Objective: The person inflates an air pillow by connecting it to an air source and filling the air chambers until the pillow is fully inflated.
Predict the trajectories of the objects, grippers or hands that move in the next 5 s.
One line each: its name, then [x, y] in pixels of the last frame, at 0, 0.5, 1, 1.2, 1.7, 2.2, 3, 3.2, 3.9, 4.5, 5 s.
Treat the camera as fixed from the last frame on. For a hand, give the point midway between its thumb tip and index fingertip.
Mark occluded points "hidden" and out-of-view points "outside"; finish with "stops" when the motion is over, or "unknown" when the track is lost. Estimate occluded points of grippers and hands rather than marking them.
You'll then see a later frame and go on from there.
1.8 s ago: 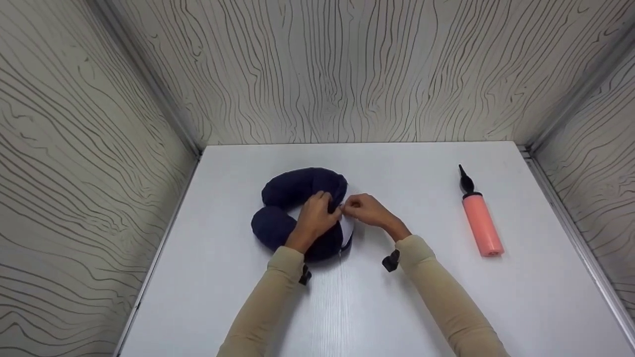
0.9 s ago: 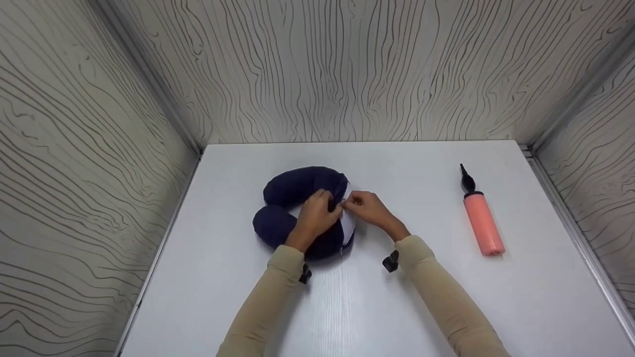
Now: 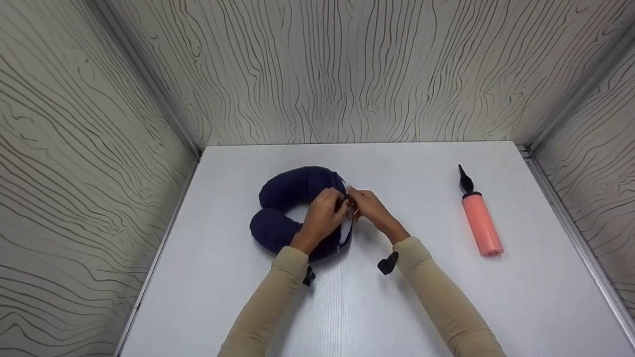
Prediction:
navy U-shaped neck pillow: [325, 209] [328, 211] [334, 210] [336, 210] [338, 210] [338, 210] [339, 210] [339, 210] [337, 204] stops
right hand: [352, 206] [354, 205] [362, 203] [365, 203] [368, 210] [368, 212] [371, 223] [371, 237] [356, 250] stops

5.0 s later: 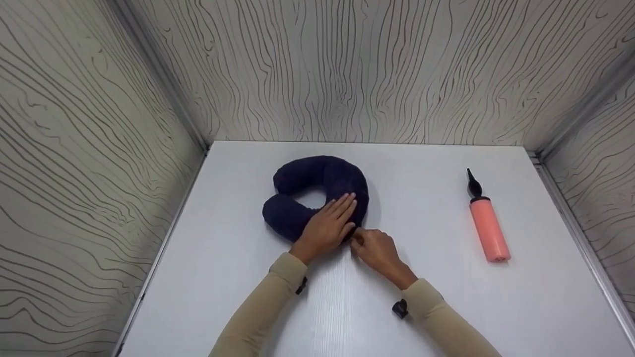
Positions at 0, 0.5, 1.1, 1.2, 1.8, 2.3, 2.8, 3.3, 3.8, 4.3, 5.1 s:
right hand: [361, 249] [369, 245] [372, 235] [373, 233] [375, 225] [375, 229] [366, 243] [367, 250] [368, 247] [375, 234] [377, 218]

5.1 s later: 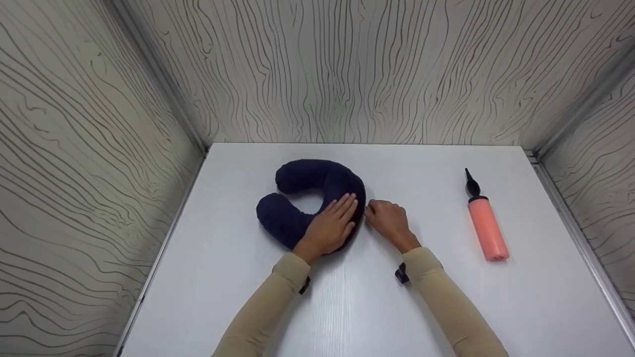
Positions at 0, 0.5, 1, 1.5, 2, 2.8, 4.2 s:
right hand: [376, 219] [377, 214] [378, 215] [376, 225] [366, 236] [364, 245] [382, 229]

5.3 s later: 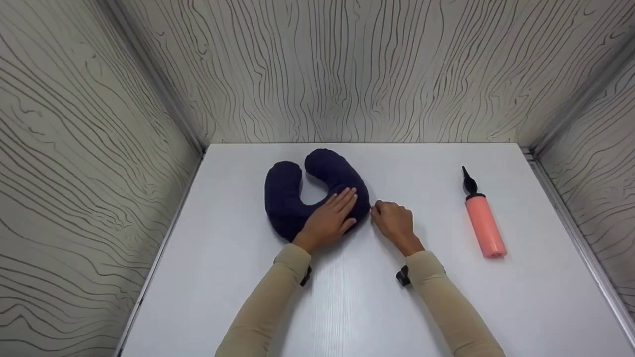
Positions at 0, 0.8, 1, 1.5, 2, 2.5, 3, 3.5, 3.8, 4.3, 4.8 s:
navy U-shaped neck pillow: [328, 213] [328, 212] [327, 213] [327, 213] [327, 213] [328, 214] [331, 213] [347, 213] [358, 213] [373, 214] [385, 208]
right hand: [381, 219] [382, 219] [382, 219] [375, 221] [368, 216] [365, 214] [365, 210] [375, 200] [383, 194] [386, 182] [384, 175]

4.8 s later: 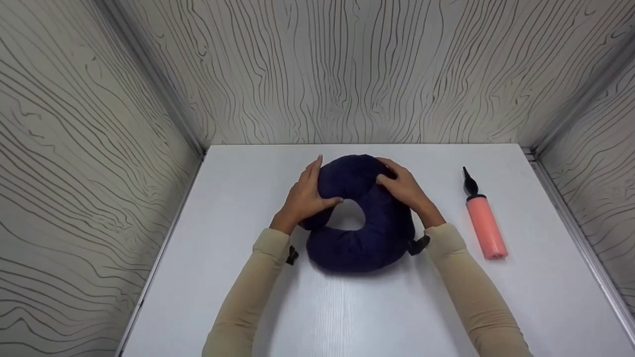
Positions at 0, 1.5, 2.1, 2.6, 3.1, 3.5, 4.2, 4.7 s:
navy U-shaped neck pillow: [385, 209] [367, 164] [355, 152] [358, 153] [360, 159] [360, 165] [362, 176] [360, 181]
left hand: [339, 186] [320, 175] [319, 177] [321, 181] [323, 183] [324, 189] [326, 199] [326, 203]
right hand: [384, 176] [417, 183] [401, 197] [406, 193] [411, 192] [411, 196] [411, 202] [409, 203]

